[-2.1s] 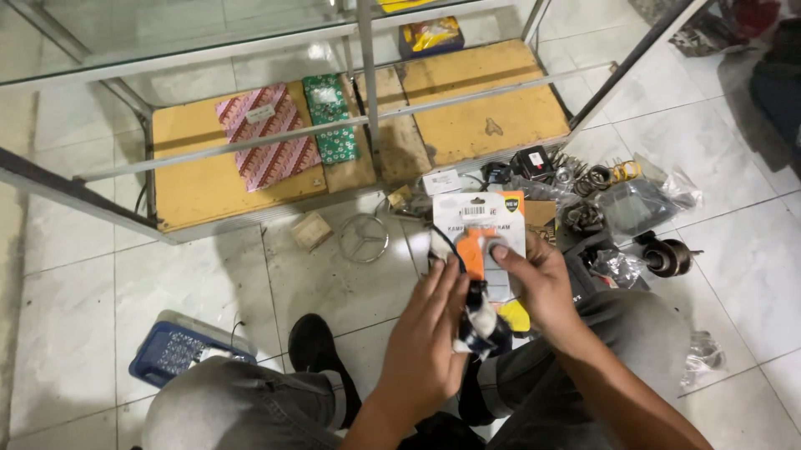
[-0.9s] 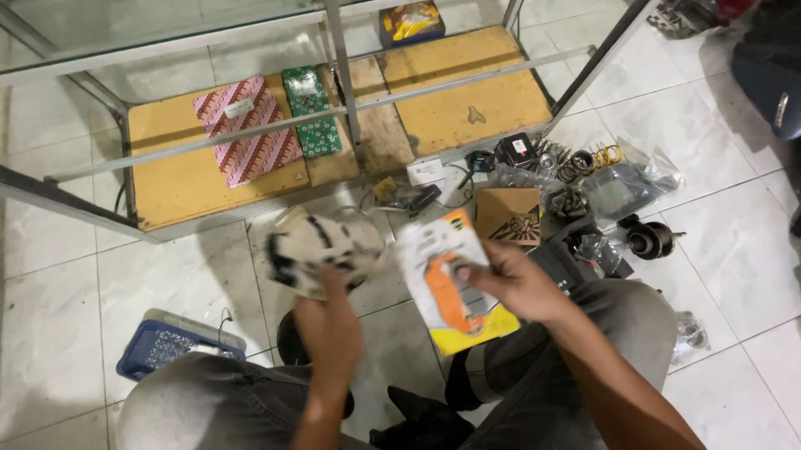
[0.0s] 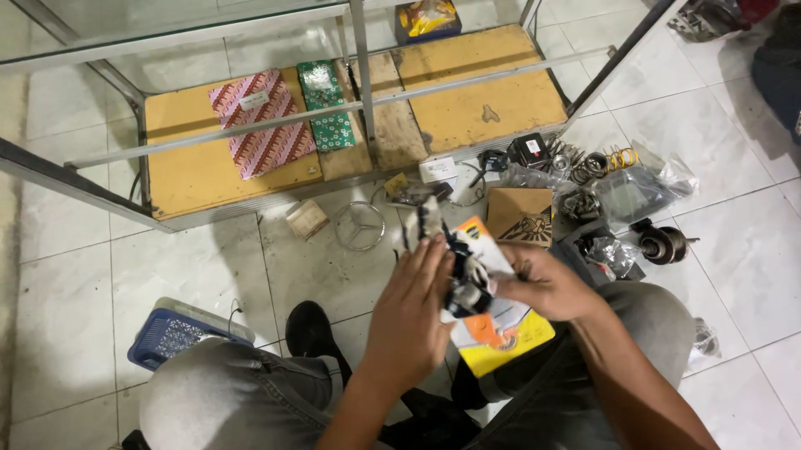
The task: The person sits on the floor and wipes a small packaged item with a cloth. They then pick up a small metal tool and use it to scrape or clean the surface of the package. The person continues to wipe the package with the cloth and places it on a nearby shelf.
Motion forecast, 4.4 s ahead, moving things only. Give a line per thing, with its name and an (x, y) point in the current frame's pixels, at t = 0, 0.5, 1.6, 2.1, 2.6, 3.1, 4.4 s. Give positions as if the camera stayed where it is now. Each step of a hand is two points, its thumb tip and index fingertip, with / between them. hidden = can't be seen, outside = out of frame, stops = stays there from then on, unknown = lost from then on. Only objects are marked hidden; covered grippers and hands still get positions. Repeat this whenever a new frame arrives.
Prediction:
orange brake pad blister pack: (492, 302) (502, 320) (492, 258) (489, 239) (474, 240) (505, 214) (505, 214)
white and navy striped cloth: (451, 260) (464, 267) (450, 255) (436, 231) (449, 290) (419, 282) (461, 256)
left hand: (450, 320)/(449, 255) (465, 319)/(462, 255) (465, 314)/(461, 261) (453, 301)/(443, 239) (496, 330)/(509, 290) (392, 267)/(397, 283) (476, 317)/(476, 291)
right hand: (495, 291)/(474, 275) (502, 300)/(481, 278) (502, 251)/(488, 236) (501, 232)/(488, 221) (497, 225)/(487, 229) (525, 209)/(516, 200) (520, 208)/(507, 202)

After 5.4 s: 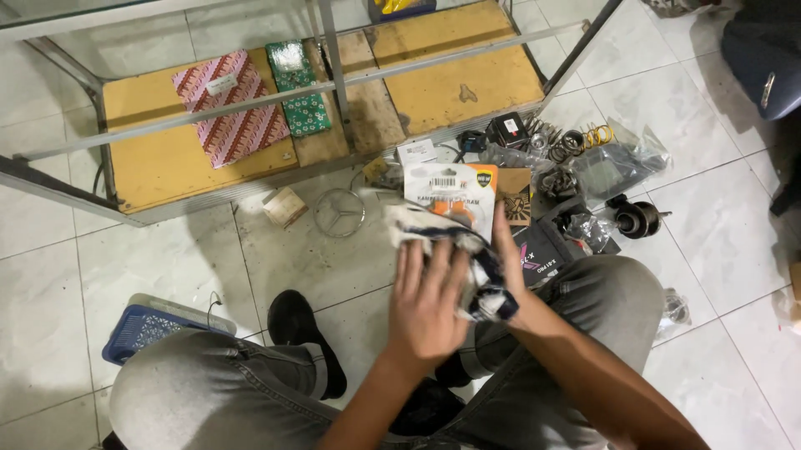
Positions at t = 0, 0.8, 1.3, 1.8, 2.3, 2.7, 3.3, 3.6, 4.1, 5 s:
orange brake pad blister pack: (451, 210) (445, 208) (448, 221) (437, 310) (442, 220) (461, 237) (438, 271) (401, 287) (338, 274) (342, 279)
white and navy striped cloth: (453, 256) (463, 260) (453, 252) (400, 213) (454, 256) (433, 245) (337, 236) (425, 241) (385, 239) (378, 245)
small metal-handled brush: hidden hidden hidden hidden hidden hidden hidden hidden (486, 257) (437, 337)
left hand: (471, 297)/(455, 245) (479, 318)/(480, 267) (472, 316)/(466, 286) (440, 262)/(410, 207) (465, 313)/(474, 270) (456, 314)/(441, 270) (353, 260)/(360, 274) (330, 275)/(380, 246) (257, 293)/(324, 229) (266, 292)/(336, 221)
right hand: (503, 203)/(445, 198) (487, 211)/(425, 218) (481, 218)/(422, 220) (450, 269)/(416, 271) (489, 224)/(423, 228) (491, 216)/(439, 218) (473, 238)/(427, 247) (433, 257)/(420, 279) (555, 215)/(511, 251) (440, 344)/(452, 339)

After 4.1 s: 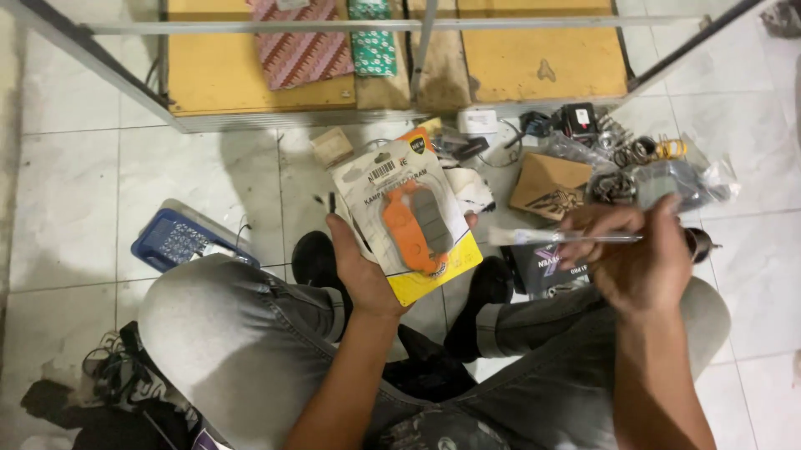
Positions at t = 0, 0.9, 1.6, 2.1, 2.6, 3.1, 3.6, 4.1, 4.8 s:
orange brake pad blister pack: (407, 216) (412, 222) (419, 223) (427, 223) (462, 249) (472, 259) (483, 250) (479, 259) (479, 272)
white and navy striped cloth: (466, 191) (459, 195) (467, 199) (472, 198) (411, 220) (432, 228) (441, 238) stops
small metal-handled brush: (563, 236) (495, 305) (528, 267) (508, 311) (542, 254) (551, 271) (495, 305) (524, 279) (582, 269)
left hand: (321, 215)/(403, 165) (335, 216)/(415, 160) (348, 215)/(428, 179) (356, 215)/(433, 182) (417, 233)/(469, 218) (438, 243)/(482, 243) (458, 251)/(486, 251) (462, 251)/(491, 253) (449, 253)/(489, 262)
right hand: (660, 210)/(593, 237) (496, 312)/(511, 310) (510, 283)/(525, 286) (491, 311)/(506, 307) (532, 260)/(550, 266) (530, 286)/(548, 291) (516, 324)/(533, 316) (509, 312)/(535, 310) (559, 265)/(578, 272)

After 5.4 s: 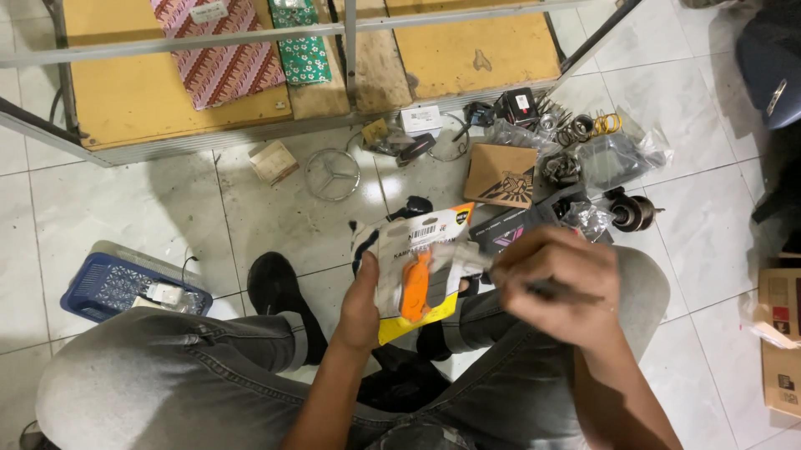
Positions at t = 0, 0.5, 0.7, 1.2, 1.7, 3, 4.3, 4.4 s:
small metal-handled brush: (519, 278) (522, 285) (515, 268) (509, 260) (506, 253) (500, 237) stops
left hand: (368, 248)/(431, 235) (375, 252)/(440, 239) (377, 252)/(434, 240) (384, 258)/(433, 251) (384, 256)/(433, 246) (373, 244)/(426, 235) (379, 246)/(433, 241) (378, 245)/(432, 240)
right hand: (500, 278)/(519, 283) (511, 294)/(521, 290) (518, 275)/(525, 268) (524, 270)/(529, 262) (514, 265)/(517, 259) (507, 247)/(513, 245) (500, 247)/(502, 245) (504, 248)/(506, 244)

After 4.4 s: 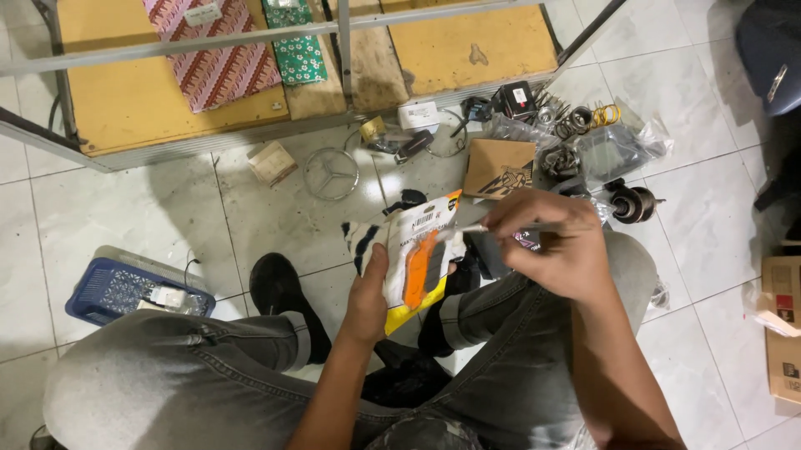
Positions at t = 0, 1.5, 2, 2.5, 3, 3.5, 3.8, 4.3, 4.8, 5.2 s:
orange brake pad blister pack: (419, 261) (421, 265) (419, 261) (416, 262) (415, 254) (418, 248) (411, 251) (382, 241) (340, 236) (343, 235)
white and navy striped cloth: (370, 239) (372, 240) (368, 238) (371, 237) (368, 231) (370, 233) (361, 235) (327, 239) (377, 207) (392, 203)
small metal-handled brush: (501, 228) (499, 239) (479, 260) (443, 271) (489, 234) (457, 298) (446, 327) (442, 315) (415, 291) (455, 273)
left hand: (377, 242)/(432, 236) (378, 243)/(432, 232) (373, 241)/(426, 231) (373, 239)/(422, 232) (377, 233)/(420, 227) (384, 235)/(421, 244) (371, 231)/(412, 223) (329, 228)/(384, 204) (282, 242)/(334, 197) (270, 241)/(343, 188)
right hand: (503, 242)/(505, 239) (513, 248)/(517, 245) (473, 266)/(474, 264) (452, 267)/(454, 266) (467, 244)/(475, 240) (438, 299)/(446, 294) (427, 338)/(439, 330) (424, 323)/(430, 317) (412, 322)/(424, 315) (444, 294)/(455, 292)

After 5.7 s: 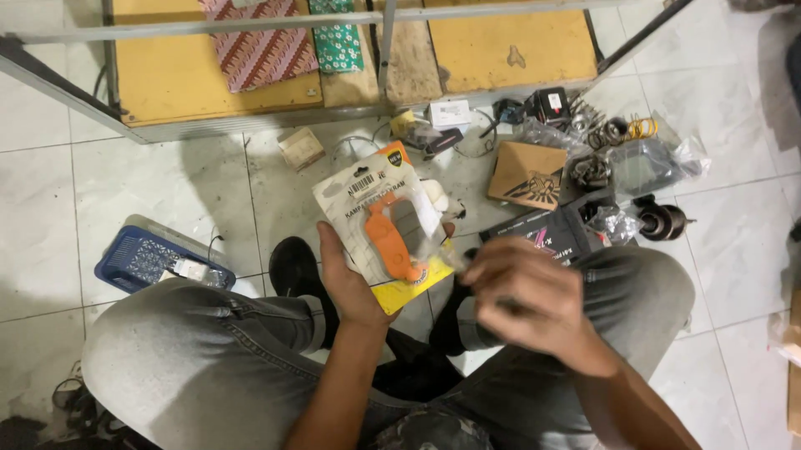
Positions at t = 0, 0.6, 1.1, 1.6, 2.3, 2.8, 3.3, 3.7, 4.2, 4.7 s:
orange brake pad blister pack: (383, 229) (406, 238) (434, 261) (440, 257) (434, 249) (464, 279) (425, 238) (479, 228) (493, 224) (490, 217)
white and navy striped cloth: (433, 200) (457, 215) (386, 229) (393, 224) (372, 236) (401, 236) (389, 209) (439, 235) (481, 242) (446, 212)
small metal-handled brush: (482, 283) (505, 259) (515, 277) (558, 245) (509, 256) (555, 259) hidden hidden hidden hidden
left hand: (317, 222)/(381, 184) (340, 228)/(392, 197) (384, 236)/(448, 222) (394, 230)/(458, 224) (415, 237)/(439, 221) (425, 238)/(451, 230) (381, 227)/(420, 219) (493, 288)/(491, 245) (537, 317)/(518, 267) (503, 265)/(492, 231)
right hand: (471, 309)/(484, 305) (500, 289)/(515, 292) (513, 285)/(532, 289) (530, 251)/(539, 255) (514, 258)/(515, 248) (523, 226)/(519, 218) (419, 272)/(441, 199) (491, 218)/(453, 239) (507, 228)/(470, 214) (518, 207)/(485, 191)

